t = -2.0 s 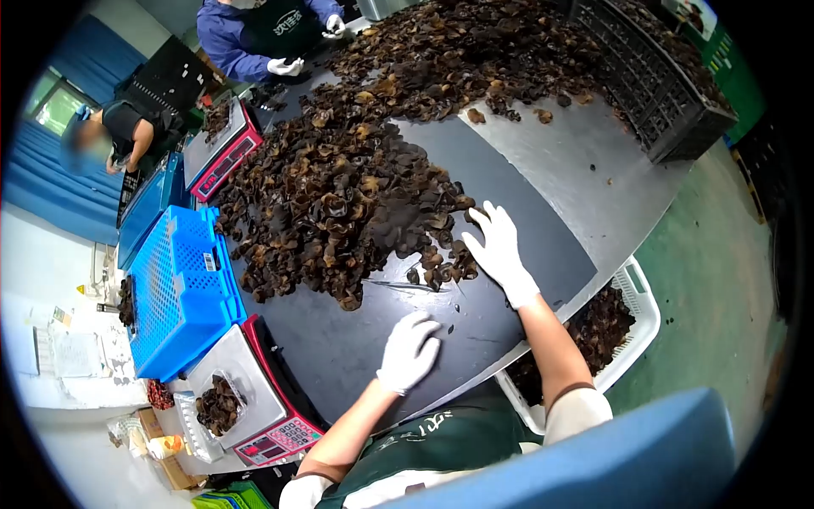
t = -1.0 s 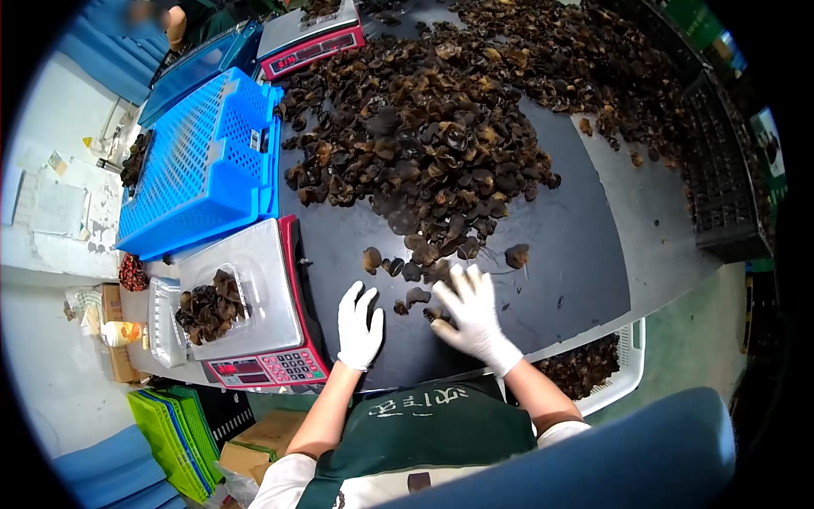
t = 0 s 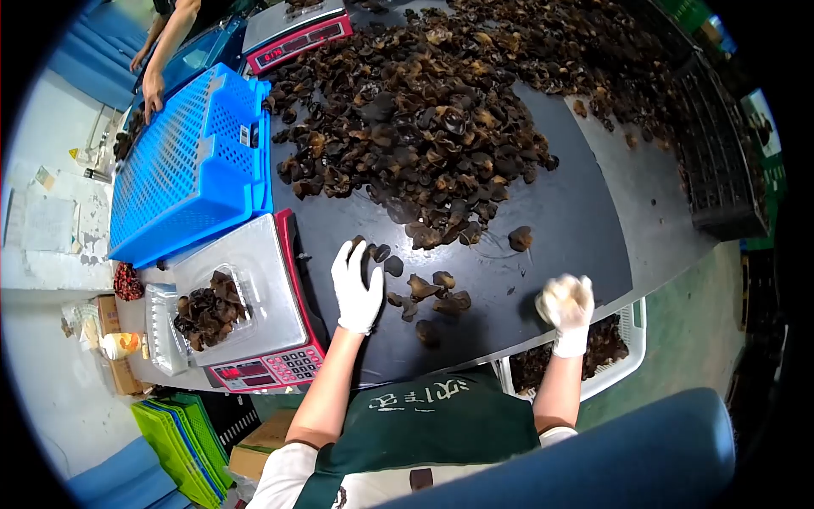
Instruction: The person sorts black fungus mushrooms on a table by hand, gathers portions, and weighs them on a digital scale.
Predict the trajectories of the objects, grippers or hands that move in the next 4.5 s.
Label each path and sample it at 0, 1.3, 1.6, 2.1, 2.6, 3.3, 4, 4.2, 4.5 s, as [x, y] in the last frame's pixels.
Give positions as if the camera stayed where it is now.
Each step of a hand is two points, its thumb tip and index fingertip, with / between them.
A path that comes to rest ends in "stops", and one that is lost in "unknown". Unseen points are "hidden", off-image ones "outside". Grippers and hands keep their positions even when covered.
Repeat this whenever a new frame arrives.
clear plastic tray: [212, 310] [212, 310] [212, 310] [188, 326] [199, 318] [191, 322] [183, 327] [183, 327] [195, 321]
handful of black fungus: [378, 256] [351, 328] [181, 339] hidden hidden hidden hidden hidden hidden
handful of black fungus: [432, 294] [407, 272] [225, 314] hidden hidden hidden hidden hidden hidden
left hand: [376, 270]/[362, 243] [346, 335]/[345, 321] [192, 340]/[179, 331] [189, 348]/[160, 317] [190, 336]/[167, 303] [217, 332]/[196, 299] [153, 341]/[135, 325] [165, 343]/[154, 326] [193, 343]/[184, 322]
right hand: [588, 276]/[564, 291] [413, 278]/[396, 262] [229, 321]/[205, 309] [196, 339]/[171, 305] [226, 324]/[212, 279] [228, 322]/[216, 316] [384, 267]/[384, 232] [301, 297]/[298, 271] [253, 307]/[249, 285]

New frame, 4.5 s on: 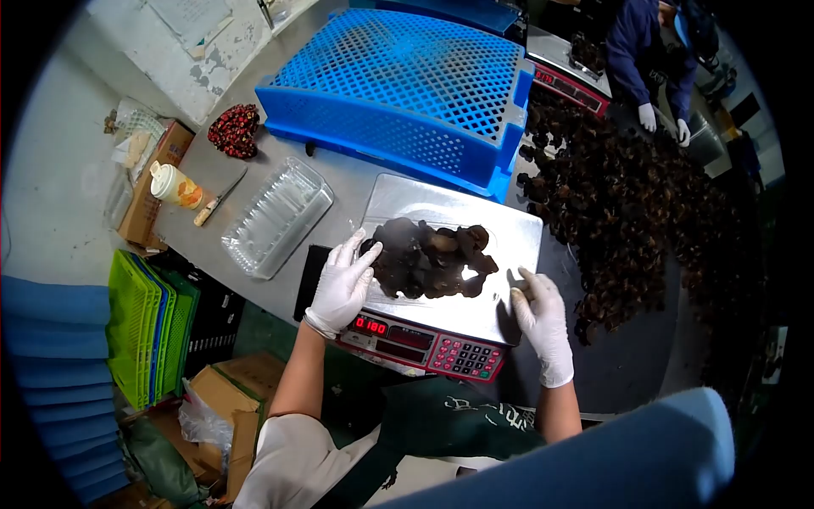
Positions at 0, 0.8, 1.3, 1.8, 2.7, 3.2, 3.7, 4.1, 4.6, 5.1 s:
clear plastic tray: [430, 261] [418, 258] [420, 261] [419, 261] [419, 260] [424, 260] [405, 141] [441, 31] stops
left hand: [366, 272]/[378, 243] [328, 265]/[319, 236] [348, 273]/[341, 248] [349, 276]/[343, 251] [328, 263]/[321, 240] [345, 269]/[342, 249] [333, 164]/[330, 148] [353, 108]/[340, 92] [282, 235]/[281, 232] [266, 213]/[263, 213]
right hand: [515, 293]/[520, 271] [567, 285]/[572, 269] [427, 294]/[434, 279] [439, 292]/[443, 272] [592, 387]/[599, 377] [494, 299]/[502, 275] [484, 139]/[484, 130] [484, 157]/[475, 147] [629, 321]/[624, 311] [565, 381]/[574, 370]

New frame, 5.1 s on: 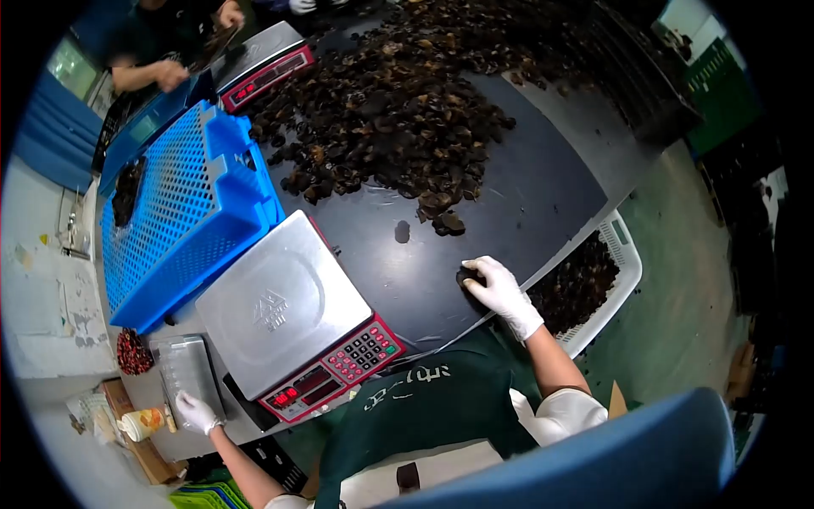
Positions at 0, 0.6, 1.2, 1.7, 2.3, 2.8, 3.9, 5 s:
clear plastic tray: [189, 379] [267, 320] [259, 323] stops
handful of black fungus: hidden hidden hidden hidden [453, 229] [457, 241] [447, 257] [412, 265]
left hand: [186, 387]/[187, 388] [279, 372]/[266, 362] [421, 204]/[417, 193] [439, 177]/[425, 150] [446, 248]/[441, 224] [446, 253]/[447, 245] [454, 293]/[402, 266] [405, 255]/[399, 245]
right hand: [466, 284]/[466, 266] [587, 251]/[591, 236] [505, 184]/[499, 180] [628, 139]/[638, 156] [481, 231]/[471, 214] [482, 264]/[464, 238] [499, 286]/[483, 235] [407, 277]/[398, 245]

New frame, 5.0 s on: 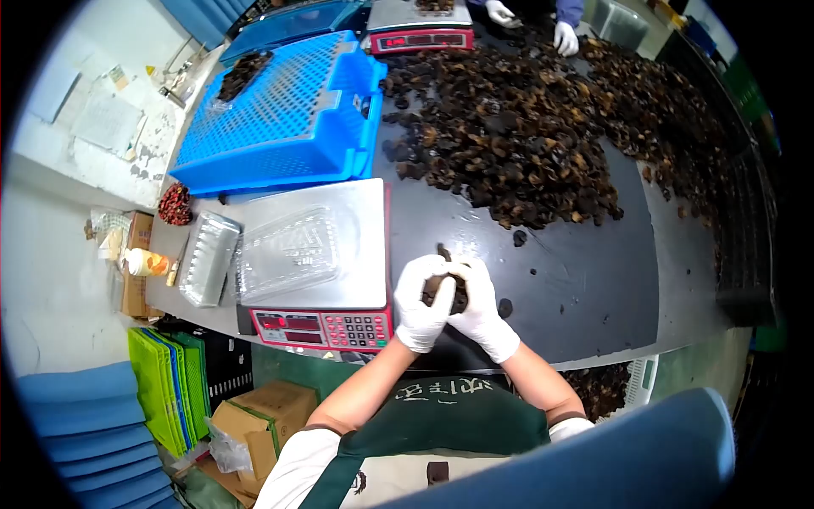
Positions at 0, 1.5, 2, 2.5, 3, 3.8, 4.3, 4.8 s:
handful of black fungus: [444, 290] [284, 254] stops
handful of black fungus: hidden hidden hidden hidden [492, 256] [448, 341] [426, 361] [234, 258]
left hand: [442, 279]/[442, 267] [372, 325]/[374, 297] [493, 272]/[500, 255] [514, 236]/[524, 228] [489, 258]/[497, 247] [446, 321]/[460, 318] [440, 355]/[449, 354] [233, 251]/[233, 238]
right hand: [432, 298]/[441, 267] [448, 323]/[471, 287] [478, 325]/[478, 314] [522, 307]/[526, 292] [538, 268]/[536, 260] [524, 301]/[526, 287] [539, 242]/[542, 235] [300, 260]/[294, 240]

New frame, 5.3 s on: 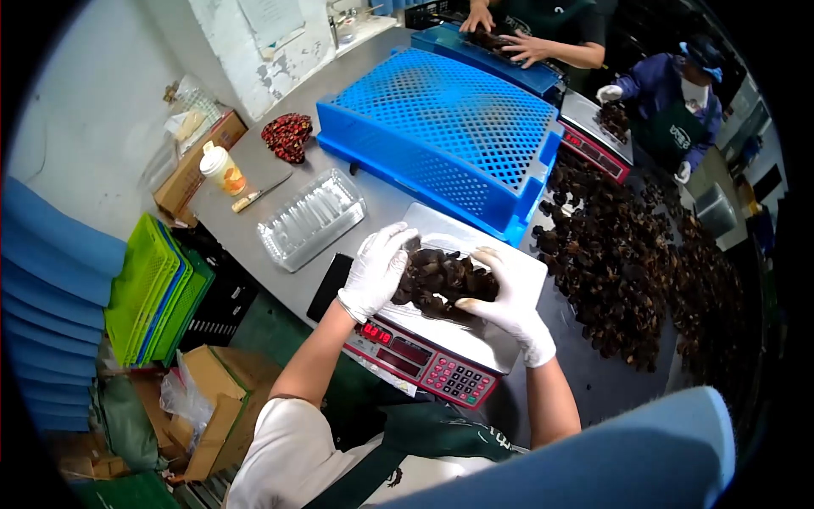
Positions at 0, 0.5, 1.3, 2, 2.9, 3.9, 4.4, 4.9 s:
clear plastic tray: [440, 282] [435, 282] [436, 240] [454, 83] stops
clear plastic tray: hidden hidden hidden hidden [301, 211] [444, 270] [485, 299] [488, 299]
handful of black fungus: [440, 282] [435, 282] [436, 238] [453, 82] stops
left hand: [403, 254]/[412, 232] [360, 254]/[366, 236] [366, 243]/[370, 231] [388, 158]/[386, 144] [304, 222]/[298, 226] [440, 324]/[448, 318] [529, 390]/[549, 377] [594, 293]/[588, 269]
right hand: [459, 306]/[473, 255] [498, 295]/[503, 273] [502, 264]/[505, 246] [523, 255]/[516, 245] [533, 383]/[554, 369] [561, 397]/[587, 387] [617, 474]/[625, 480] [645, 344]/[657, 344]

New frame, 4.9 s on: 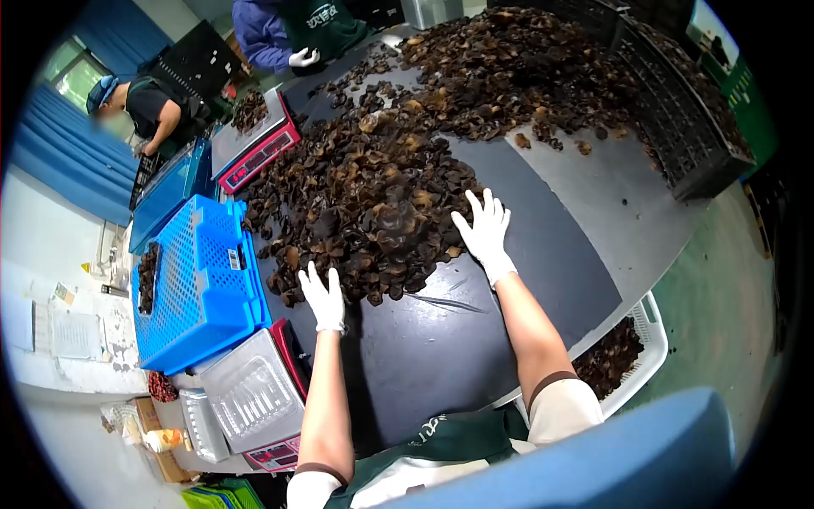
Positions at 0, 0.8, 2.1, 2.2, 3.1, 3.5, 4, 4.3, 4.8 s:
white plastic basket: [608, 359] [608, 359] [608, 359] [608, 359] [579, 385] [584, 376] stops
handful of black fungus: hidden [413, 322] [428, 358] [428, 358] [428, 358] [428, 358] [413, 365] [415, 375] [414, 385]
left hand: [335, 272]/[314, 262] [392, 346]/[387, 331] [353, 373]/[344, 366] [372, 377]/[358, 370] [485, 409]/[488, 382] [398, 364]/[396, 349] [393, 377]/[395, 361] [382, 345]/[382, 330] [406, 424]/[379, 388]
right hand: [454, 218]/[471, 196] [421, 361]/[411, 334] [394, 330]/[396, 326] [397, 327]/[398, 322] [620, 329]/[624, 326] [479, 341]/[480, 328] [420, 402]/[413, 381] [432, 348]/[427, 339] [456, 403]/[450, 372]

